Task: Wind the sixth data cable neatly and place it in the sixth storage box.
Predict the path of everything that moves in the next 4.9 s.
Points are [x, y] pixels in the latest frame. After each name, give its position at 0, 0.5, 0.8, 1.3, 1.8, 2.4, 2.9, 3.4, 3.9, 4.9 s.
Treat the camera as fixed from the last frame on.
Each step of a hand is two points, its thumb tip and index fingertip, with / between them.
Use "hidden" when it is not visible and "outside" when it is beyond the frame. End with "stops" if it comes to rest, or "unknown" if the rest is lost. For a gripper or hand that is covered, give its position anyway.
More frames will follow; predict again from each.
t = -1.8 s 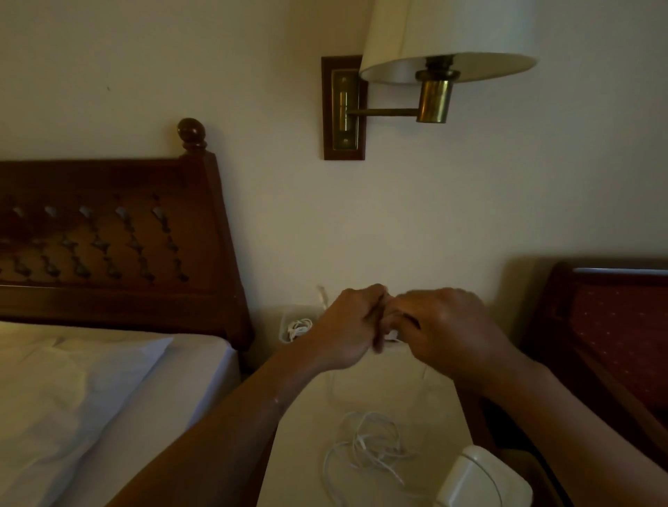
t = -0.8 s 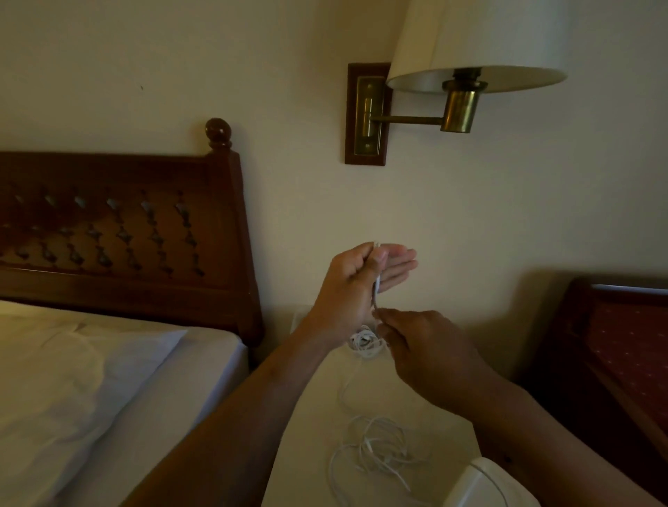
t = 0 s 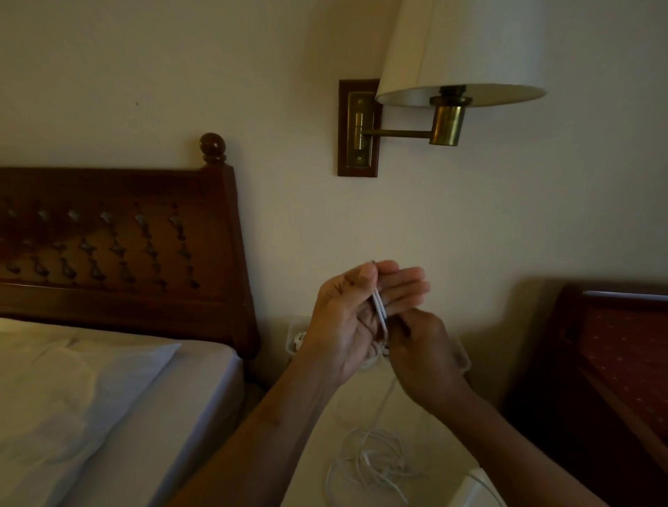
white data cable: [380, 312] [383, 312] [381, 290] [382, 276] [377, 314] [375, 278] [379, 326] [368, 320] [370, 388] [338, 313]
left hand: [377, 270]/[404, 274] [380, 290]/[381, 322] [375, 286]/[390, 310] [386, 280]/[394, 289] [376, 298]/[389, 327] [382, 281]/[385, 295] [369, 310]/[377, 334] [373, 306]/[375, 323] [368, 380]/[342, 383] [341, 316]/[334, 334]
right hand: [390, 322]/[371, 330] [391, 306]/[389, 309] [396, 290]/[386, 280] [376, 335]/[374, 353] [400, 292]/[391, 288] [373, 341]/[366, 352] [388, 309]/[382, 313] [369, 360]/[353, 356] [385, 393]/[381, 400] [394, 399]/[381, 399]

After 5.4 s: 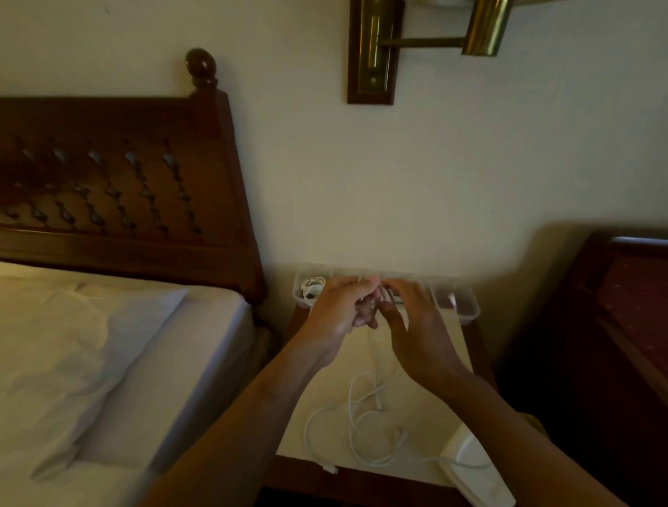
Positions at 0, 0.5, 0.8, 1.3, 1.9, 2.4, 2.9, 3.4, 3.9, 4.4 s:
white data cable: [379, 296] [378, 297] [393, 299] [400, 257] [377, 266] [390, 284] [390, 278] [407, 273] [402, 287] [401, 295]
left hand: [372, 277]/[376, 303] [383, 266]/[402, 302] [397, 258]/[435, 303] [400, 258]/[417, 280] [386, 261]/[382, 292] [395, 249]/[390, 294] [395, 239]/[380, 280] [394, 224]/[420, 255] [400, 243]/[418, 275] [399, 248]/[413, 272]
right hand: [386, 303]/[379, 285] [402, 270]/[378, 272] [418, 260]/[410, 273] [419, 244]/[384, 248] [392, 288]/[391, 298] [408, 262]/[388, 247] [399, 278]/[377, 256] [427, 251]/[400, 232] [424, 248]/[406, 233] [424, 251]/[403, 257]

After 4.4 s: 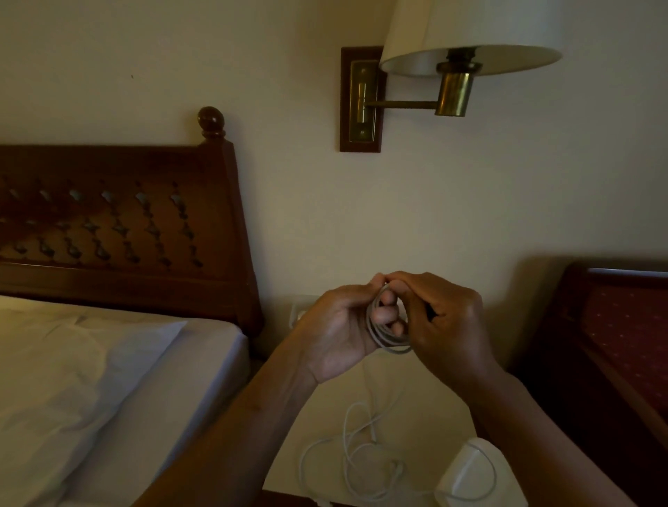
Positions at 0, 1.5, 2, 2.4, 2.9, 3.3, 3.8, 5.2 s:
white data cable: [385, 321] [383, 323] [379, 318] [375, 311] [401, 325] [392, 307] [387, 298] [379, 320]
left hand: [383, 279]/[395, 300] [376, 284]/[377, 309] [371, 279]/[364, 307] [369, 272]/[369, 304] [388, 281]/[374, 311] [373, 260]/[368, 297] [373, 258]/[368, 293] [381, 278]/[368, 302]
right hand: [405, 281]/[386, 287] [414, 296]/[395, 294] [373, 325]/[375, 304] [395, 311]/[385, 306] [411, 262]/[408, 238] [404, 293]/[389, 286] [393, 299]/[397, 265] [389, 322]/[414, 346]

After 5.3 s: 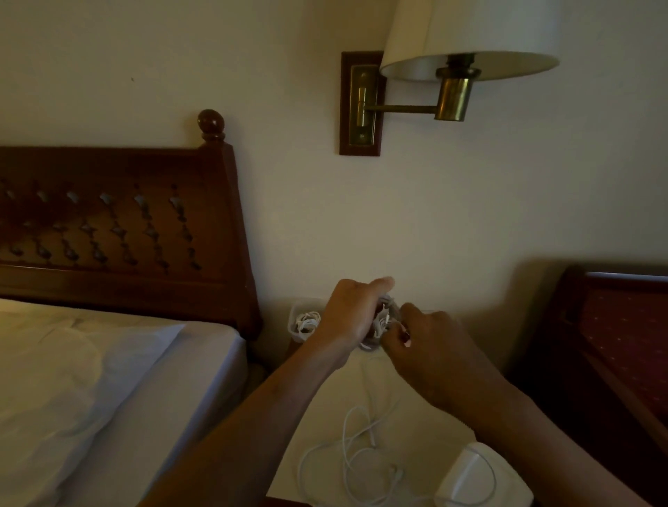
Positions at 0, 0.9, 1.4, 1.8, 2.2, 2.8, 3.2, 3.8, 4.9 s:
white data cable: [383, 321] [386, 332] [396, 331] [398, 339] [401, 339] [387, 323] [387, 323] [391, 318] [401, 330]
left hand: [390, 279]/[377, 307] [377, 297]/[370, 313] [379, 299]/[400, 326] [402, 305]/[400, 329] [399, 316]/[402, 329] [377, 308]/[384, 326] [374, 304]/[379, 322] [381, 298]/[387, 321] [388, 308]/[391, 329]
right hand: [387, 325]/[401, 341] [403, 321]/[404, 321] [419, 306]/[403, 314] [412, 313]/[399, 315] [409, 306]/[400, 310] [431, 320]/[416, 321] [417, 310]/[404, 292] [413, 301]/[404, 309] [408, 293]/[386, 324]

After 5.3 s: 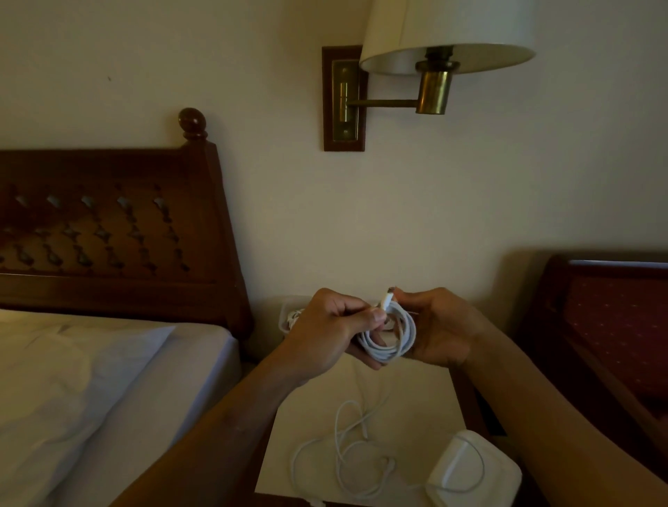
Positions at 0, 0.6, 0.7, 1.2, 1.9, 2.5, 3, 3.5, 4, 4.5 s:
white data cable: [388, 332] [376, 312] [375, 309] [397, 323] [384, 314] [393, 307] [390, 305] [379, 304] [376, 302] [389, 328]
left hand: [376, 310]/[381, 333] [365, 293]/[372, 315] [366, 291]/[374, 314] [390, 304]/[393, 321] [375, 294]/[387, 300] [382, 281]/[389, 275] [366, 277]/[369, 278] [356, 271]/[365, 280] [333, 277]/[342, 276] [363, 302]/[364, 302]
right hand: [387, 295]/[375, 307] [394, 308]/[396, 290] [389, 313]/[389, 293] [393, 322]/[402, 294] [405, 312]/[383, 310] [411, 303]/[394, 320] [411, 299]/[395, 312] [400, 309]/[381, 311] [414, 305]/[402, 314] [410, 315]/[391, 327]

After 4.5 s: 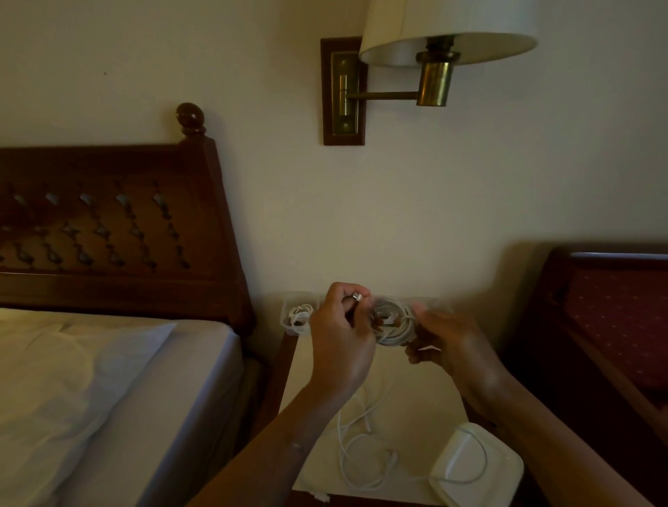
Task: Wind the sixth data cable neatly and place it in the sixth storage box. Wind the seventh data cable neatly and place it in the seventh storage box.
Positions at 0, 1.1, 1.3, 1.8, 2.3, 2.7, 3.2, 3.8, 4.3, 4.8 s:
white data cable: [391, 322] [400, 310] [391, 306] [386, 314] [382, 317] [384, 317] [384, 317] [384, 317] hidden hidden
white data cable: [363, 436] [363, 436] [363, 436] [363, 436] [363, 436] [366, 424] [367, 360] [375, 310] [366, 304] [365, 303]
left hand: [365, 296]/[367, 296] [371, 329]/[369, 323] [354, 382]/[349, 362] [356, 383]/[349, 361] [356, 383]/[349, 360] [356, 384]/[349, 361] [366, 350]/[362, 346] [377, 288]/[383, 301] [368, 296]/[376, 313] [362, 295]/[374, 314]
right hand: [412, 309]/[394, 321] [409, 302]/[408, 313] [401, 298]/[398, 301] [398, 329]/[387, 330] [393, 329]/[391, 336] [385, 359]/[395, 365] [382, 314]/[381, 321] [383, 297]/[382, 297] [378, 307]/[379, 286] [388, 311]/[380, 291]

